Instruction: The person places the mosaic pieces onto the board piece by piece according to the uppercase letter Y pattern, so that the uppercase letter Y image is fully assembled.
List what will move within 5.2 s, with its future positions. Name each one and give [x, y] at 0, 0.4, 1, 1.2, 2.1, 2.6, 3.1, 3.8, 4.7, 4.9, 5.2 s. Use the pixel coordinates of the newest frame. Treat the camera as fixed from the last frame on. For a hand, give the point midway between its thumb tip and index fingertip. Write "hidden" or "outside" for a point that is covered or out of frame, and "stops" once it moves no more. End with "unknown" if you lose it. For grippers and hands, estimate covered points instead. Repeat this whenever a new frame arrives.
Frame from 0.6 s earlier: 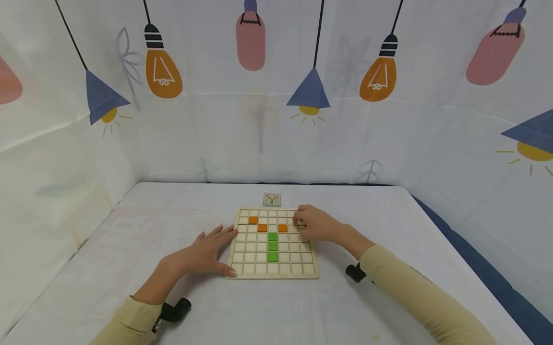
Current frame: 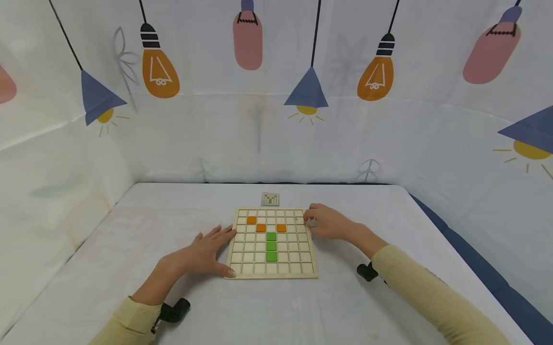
orange square mosaic tile: hidden hidden [330, 226] [331, 227] [330, 226] [324, 224] [317, 222] [309, 220] [298, 218] [296, 218] [294, 218]
right hand: [310, 229] [319, 228] [328, 231] [329, 232] [330, 233] [325, 230] [317, 228] [308, 227] [297, 224] [295, 224] [293, 224]

